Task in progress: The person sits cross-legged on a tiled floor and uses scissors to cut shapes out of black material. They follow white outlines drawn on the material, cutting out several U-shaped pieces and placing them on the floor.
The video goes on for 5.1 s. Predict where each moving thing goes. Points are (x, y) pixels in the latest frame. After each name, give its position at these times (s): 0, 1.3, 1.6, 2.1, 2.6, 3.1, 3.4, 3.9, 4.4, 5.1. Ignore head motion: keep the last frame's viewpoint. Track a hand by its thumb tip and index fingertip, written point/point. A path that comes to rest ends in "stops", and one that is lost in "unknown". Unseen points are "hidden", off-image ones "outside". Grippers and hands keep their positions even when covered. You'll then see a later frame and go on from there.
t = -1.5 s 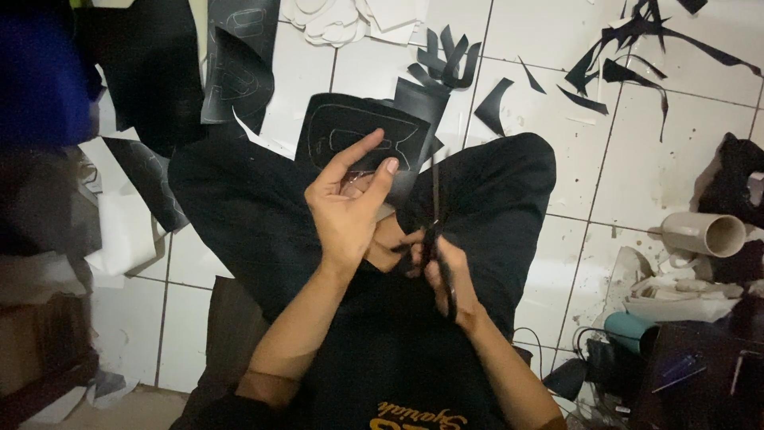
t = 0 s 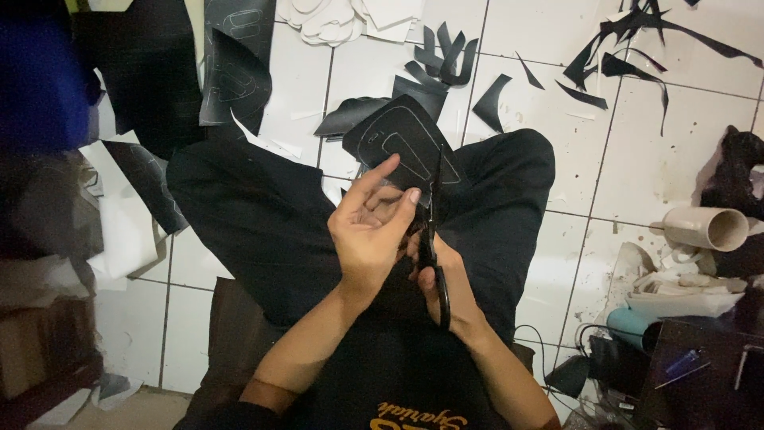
large black scissors: (433, 239) (424, 244) (424, 244) (422, 279) (434, 285) (436, 270) (434, 261) (429, 264) (433, 273) (437, 268)
small black piece with U-shaped outline: (403, 146) (430, 175) (428, 176) (413, 215) (426, 221) (451, 195) (452, 181) (446, 181) (436, 188) (431, 171)
left hand: (412, 198)/(391, 166) (404, 204)/(399, 147) (407, 207)/(399, 139) (386, 216)/(434, 194) (397, 228)/(441, 187) (405, 202)/(417, 160) (409, 203)/(408, 160) (392, 184)/(387, 170) (404, 218)/(422, 163) (410, 204)/(398, 159)
right hand: (428, 270)/(407, 258) (426, 276)/(417, 279) (422, 282)/(416, 290) (434, 318)/(423, 311) (448, 311)/(426, 310) (456, 309)/(432, 312) (436, 307)/(432, 303) (453, 314)/(426, 315) (466, 311)/(434, 316) (462, 309)/(425, 311)

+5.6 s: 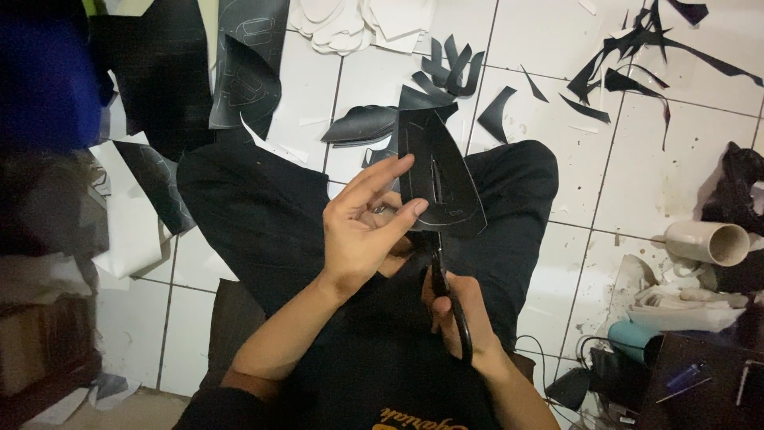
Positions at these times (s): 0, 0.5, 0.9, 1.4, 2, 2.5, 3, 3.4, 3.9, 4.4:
large black scissors: (439, 263) (438, 258) (439, 256) (449, 236) (442, 247) (450, 242) (469, 184) (514, 168) (431, 246) (427, 242)
small black piece with U-shaped outline: (438, 174) (444, 191) (443, 189) (451, 217) (408, 227) (389, 227) (399, 221) (423, 188) (374, 136) (391, 144)
left hand: (420, 206)/(406, 163) (421, 213)/(409, 166) (422, 220)/(409, 171) (427, 243)/(426, 187) (391, 226)/(410, 186) (375, 217)/(396, 159) (419, 207)/(421, 142) (404, 211)/(411, 198) (395, 171)/(381, 136) (412, 187)/(403, 152)
right hand: (440, 307)/(431, 309) (434, 286)/(426, 289) (438, 282)/(429, 295) (429, 272)/(427, 260) (446, 287)/(432, 297) (448, 264)/(445, 280) (416, 232)/(430, 219) (443, 199)/(461, 194) (422, 278)/(409, 263) (429, 276)/(408, 260)

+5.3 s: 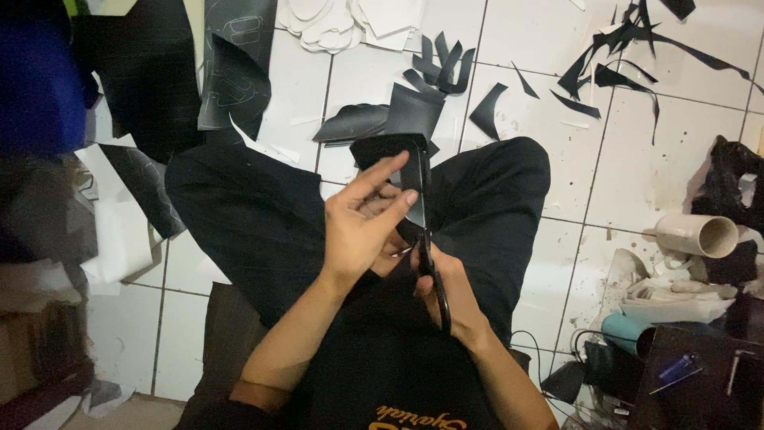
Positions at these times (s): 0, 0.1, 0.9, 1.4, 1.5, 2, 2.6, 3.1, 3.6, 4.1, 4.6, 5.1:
large black scissors: (426, 241) (426, 239) (438, 231) (433, 236) (433, 230) (435, 235) (432, 236) (430, 239) (429, 241) (435, 241) stops
small black piece with U-shaped outline: (398, 173) (396, 174) (408, 192) (398, 177) (400, 177) (394, 176) (390, 178) (391, 176) (394, 176) (399, 187) (400, 190) (391, 195)
left hand: (413, 196)/(401, 157) (414, 198)/(400, 160) (425, 223)/(418, 182) (419, 193)/(410, 165) (426, 201)/(417, 172) (418, 196)/(413, 170) (417, 195)/(412, 168) (408, 189)/(411, 168) (411, 183)/(398, 154) (417, 199)/(405, 167) (408, 205)/(407, 173) (390, 199)/(400, 175)
right hand: (424, 274)/(413, 274) (423, 275)/(414, 271) (431, 264)/(422, 264) (433, 272)/(414, 273) (434, 270)/(412, 258) (438, 270)/(421, 268) (432, 274)/(418, 270) (426, 276)/(421, 283) (431, 280)/(417, 289) (436, 281)/(416, 280) (439, 280)/(420, 276) (441, 284)/(432, 293)

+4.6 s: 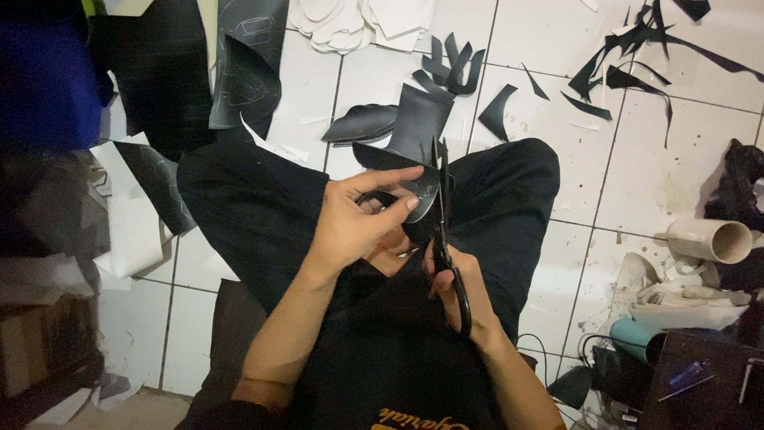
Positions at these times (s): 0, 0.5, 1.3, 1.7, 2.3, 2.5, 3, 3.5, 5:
large black scissors: (442, 236) (440, 242) (459, 221) (518, 97) (487, 171) (461, 225) (420, 259) (424, 248) (429, 246)
small black piece with U-shaped outline: (406, 189) (400, 196) (409, 223) (436, 95) (442, 74) stops
long black sheet with white outline: (418, 122) (418, 122) (418, 122) (418, 122) (420, 126) (418, 77) (374, 95) (389, 125) (401, 123)
left hand: (413, 204)/(413, 172) (396, 197)/(406, 173) (399, 237)/(414, 210) (371, 146)/(360, 140) (389, 140)/(379, 161) (354, 128)/(311, 78) (384, 163)/(366, 110) (402, 180)/(386, 127) (417, 210)/(398, 132)
right hand: (443, 279)/(424, 276) (445, 284)/(436, 293) (418, 250)/(426, 258) (454, 105)/(467, 118) (464, 182)/(457, 183) (440, 230)/(443, 213) (413, 297)/(401, 269) (422, 293)/(397, 262) (430, 294)/(414, 273)

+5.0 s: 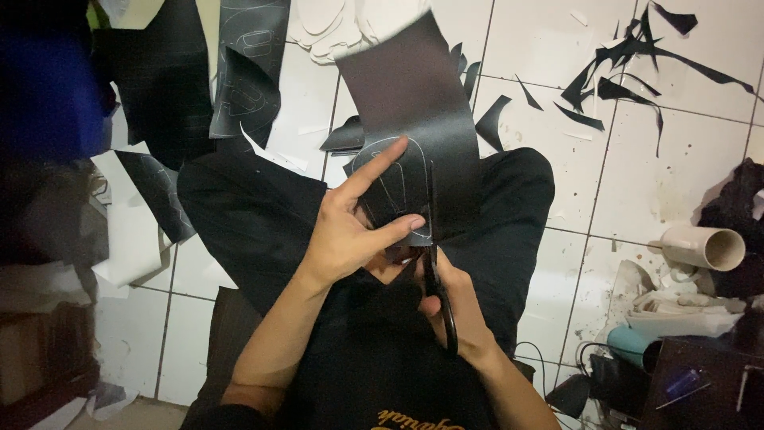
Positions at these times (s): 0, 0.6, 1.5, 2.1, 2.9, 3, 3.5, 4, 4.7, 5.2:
large black scissors: (431, 257) (427, 261) (438, 260) (443, 254) (439, 260) (439, 263) (438, 241) (438, 238) (438, 241) (439, 249)
long black sheet with white outline: (409, 143) (399, 148) (437, 171) (455, 175) (442, 201) (441, 201) (426, 174) (421, 179) (405, 178) (389, 176)
left hand: (419, 221)/(400, 145) (396, 187)/(377, 126) (419, 234)/(422, 156) (421, 197)/(419, 199) (415, 196)/(408, 210) (418, 196)/(407, 211) (378, 213)/(392, 201) (423, 211)/(409, 171) (415, 208)/(408, 167) (408, 205)/(407, 165)
right hand: (433, 305)/(416, 283) (428, 314)/(420, 304) (447, 320)/(422, 298) (443, 308)/(419, 284) (444, 308)/(428, 297) (435, 308)/(430, 298) (411, 269)/(439, 284) (434, 287)/(412, 263) (440, 297)/(422, 281) (434, 294)/(431, 292)

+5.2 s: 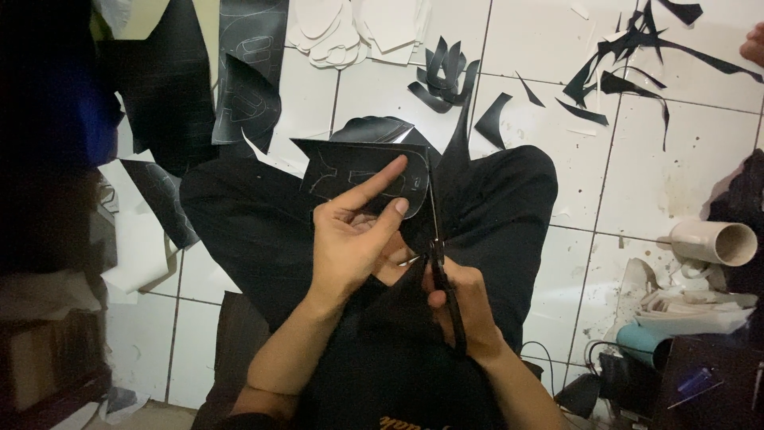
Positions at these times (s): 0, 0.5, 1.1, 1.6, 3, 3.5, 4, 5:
large black scissors: (437, 248) (430, 239) (432, 232) (426, 245) (428, 250) (441, 242) (495, 197) (426, 243)
long black sheet with white outline: (365, 179) (368, 161) (373, 164) (372, 160) (388, 183) (406, 211) (393, 255) (376, 159)
left hand: (403, 206)/(401, 165) (411, 193)/(401, 149) (418, 193)/(405, 148) (407, 187)/(396, 123) (412, 204)/(393, 123) (426, 232)/(420, 153) (394, 245)/(397, 162) (405, 194)/(392, 164)
right hand: (432, 294)/(431, 292) (433, 290)/(402, 248) (440, 291)/(408, 257) (426, 302)/(421, 279) (423, 305)/(424, 291) (427, 285)/(425, 277) (440, 252)/(439, 240) (422, 281)/(395, 250)

